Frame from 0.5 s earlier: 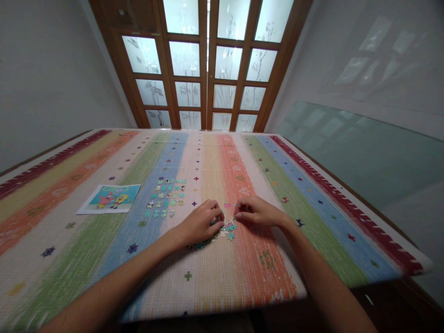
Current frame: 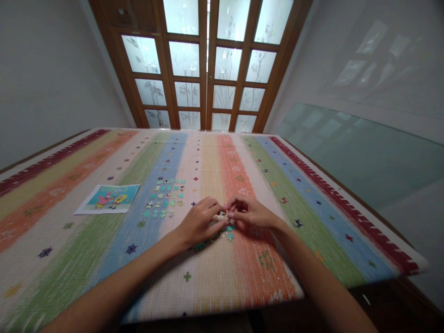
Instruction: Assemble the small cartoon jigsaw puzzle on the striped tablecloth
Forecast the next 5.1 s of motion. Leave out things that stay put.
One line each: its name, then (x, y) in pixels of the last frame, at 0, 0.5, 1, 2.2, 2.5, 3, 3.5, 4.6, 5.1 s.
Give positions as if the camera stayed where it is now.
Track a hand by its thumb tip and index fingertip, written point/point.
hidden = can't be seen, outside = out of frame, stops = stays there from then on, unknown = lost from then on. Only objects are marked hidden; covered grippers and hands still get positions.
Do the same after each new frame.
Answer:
pale multicolored jigsaw piece: (222, 215) (190, 212) (180, 215) hidden hidden (180, 214) stops
green and turquoise jigsaw piece: hidden hidden hidden hidden hidden hidden hidden (219, 214) (149, 222)
left hand: (228, 221)/(226, 217) (189, 215)/(190, 211) (177, 215)/(176, 221) (183, 216)/(182, 214) (200, 224)/(202, 224) (220, 225)/(221, 228) (217, 220)/(217, 222) (215, 218)/(216, 219) (149, 224)/(145, 226)
right hand: (227, 218)/(228, 213) (228, 214)/(227, 212) (228, 214)/(227, 215) (236, 193)/(234, 205) (242, 197)/(258, 207) (231, 226)/(231, 225) (237, 223)/(231, 222) (234, 230)/(230, 230) (237, 229)/(232, 229)

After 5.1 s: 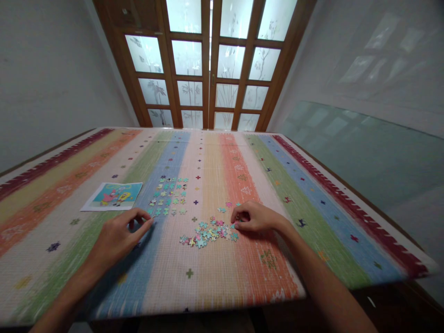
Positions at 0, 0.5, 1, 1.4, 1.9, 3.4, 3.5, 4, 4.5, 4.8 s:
left hand: (153, 221)/(149, 223) (145, 227)/(144, 230) (144, 225)/(142, 220) (170, 242)/(173, 231) (191, 254)/(200, 231) (192, 247)/(201, 228) (193, 246)/(202, 228) (209, 242)/(217, 226) (209, 241)/(217, 224) (213, 253)/(218, 221)
right hand: (239, 227)/(234, 227) (238, 227)/(234, 227) (237, 220)/(234, 221) (238, 200)/(233, 199) (240, 217)/(232, 216) (242, 217)/(237, 220) (240, 218)/(236, 219) (227, 240)/(230, 237) (228, 231)/(231, 237) (238, 213)/(232, 206)

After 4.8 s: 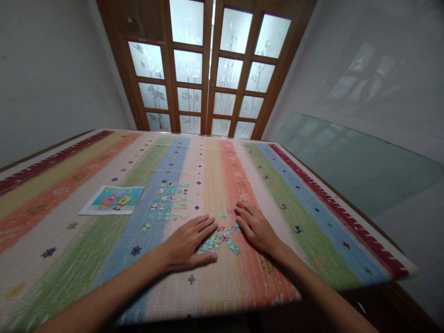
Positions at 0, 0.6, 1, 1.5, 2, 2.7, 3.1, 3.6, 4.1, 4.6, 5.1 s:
pile of loose jigsaw pieces: (221, 239) (221, 239) (221, 239) (221, 239) (221, 239) (221, 239) (221, 239) (221, 239) (221, 239) (222, 225) (230, 226)
left hand: (215, 259)/(220, 227) (217, 265)/(220, 223) (215, 263)/(220, 221) (216, 262)/(221, 221) (215, 261)/(220, 219) (177, 184)/(178, 180) (165, 175)/(163, 173) (162, 174)/(162, 172) (165, 174)/(169, 172) (191, 233)/(193, 238) (200, 244)/(189, 256)
right hand: (239, 218)/(232, 212) (234, 208)/(230, 197) (232, 207)/(230, 196) (231, 206)/(230, 194) (232, 207)/(230, 195) (236, 199)/(231, 193) (238, 183)/(236, 176) (238, 182)/(236, 176) (232, 190)/(227, 184) (195, 269)/(179, 250) (220, 233)/(211, 220)

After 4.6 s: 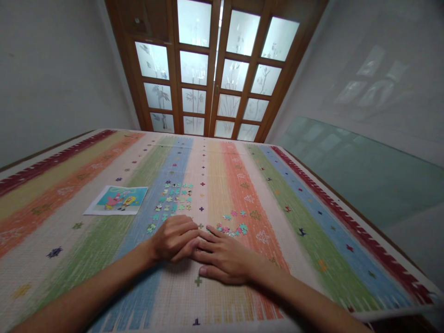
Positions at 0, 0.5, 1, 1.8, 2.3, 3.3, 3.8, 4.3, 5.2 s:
pile of loose jigsaw pieces: (228, 231) (235, 231) (243, 223) (242, 222) (249, 214) (253, 210) (258, 202) (262, 201) (256, 202)
left hand: (196, 239)/(198, 243) (205, 250)/(193, 261) (200, 268)/(187, 270) (202, 268)/(188, 270) (204, 268)/(188, 271) (211, 288)/(194, 266) (210, 287)/(194, 265) (211, 287)/(194, 266) (220, 312)/(233, 259)
right hand: (199, 276)/(183, 255) (224, 238)/(215, 224) (215, 280)/(203, 244) (227, 240)/(217, 222) (231, 226)/(224, 210) (238, 217)/(235, 202) (250, 200)/(245, 192) (236, 208)/(233, 198) (242, 207)/(242, 193)

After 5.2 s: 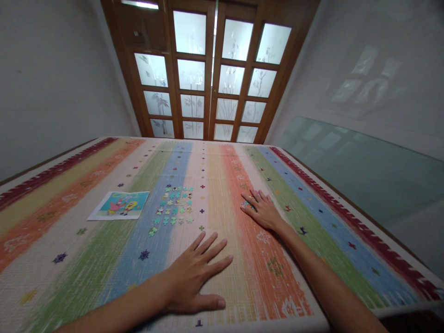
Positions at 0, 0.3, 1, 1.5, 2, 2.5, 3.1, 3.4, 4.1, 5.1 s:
right hand: (242, 208)/(242, 195) (244, 206)/(243, 195) (245, 206)/(243, 195) (252, 201)/(247, 194) (258, 197)/(253, 191) (250, 203)/(248, 195) (251, 203)/(250, 194) (253, 200)/(250, 191) (222, 219)/(217, 220) (227, 217)/(231, 231)

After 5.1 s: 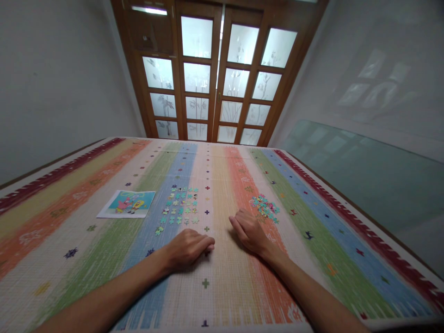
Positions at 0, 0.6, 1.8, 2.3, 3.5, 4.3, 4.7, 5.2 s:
whitish jigsaw piece: hidden hidden hidden hidden (185, 218) (199, 220) (221, 234) (216, 235)
left hand: (210, 248)/(211, 250) (199, 235)/(203, 232) (186, 223)/(186, 221) (186, 223)/(187, 222) (186, 221)/(185, 222) (195, 220)/(199, 225) (217, 233)/(217, 236) (194, 196)/(200, 197)
right hand: (232, 219)/(235, 233) (231, 222)/(238, 237) (231, 222)/(239, 238) (231, 222)/(239, 238) (231, 223)/(239, 238) (229, 224)/(237, 238) (226, 238)/(226, 238) (219, 238)/(220, 234)

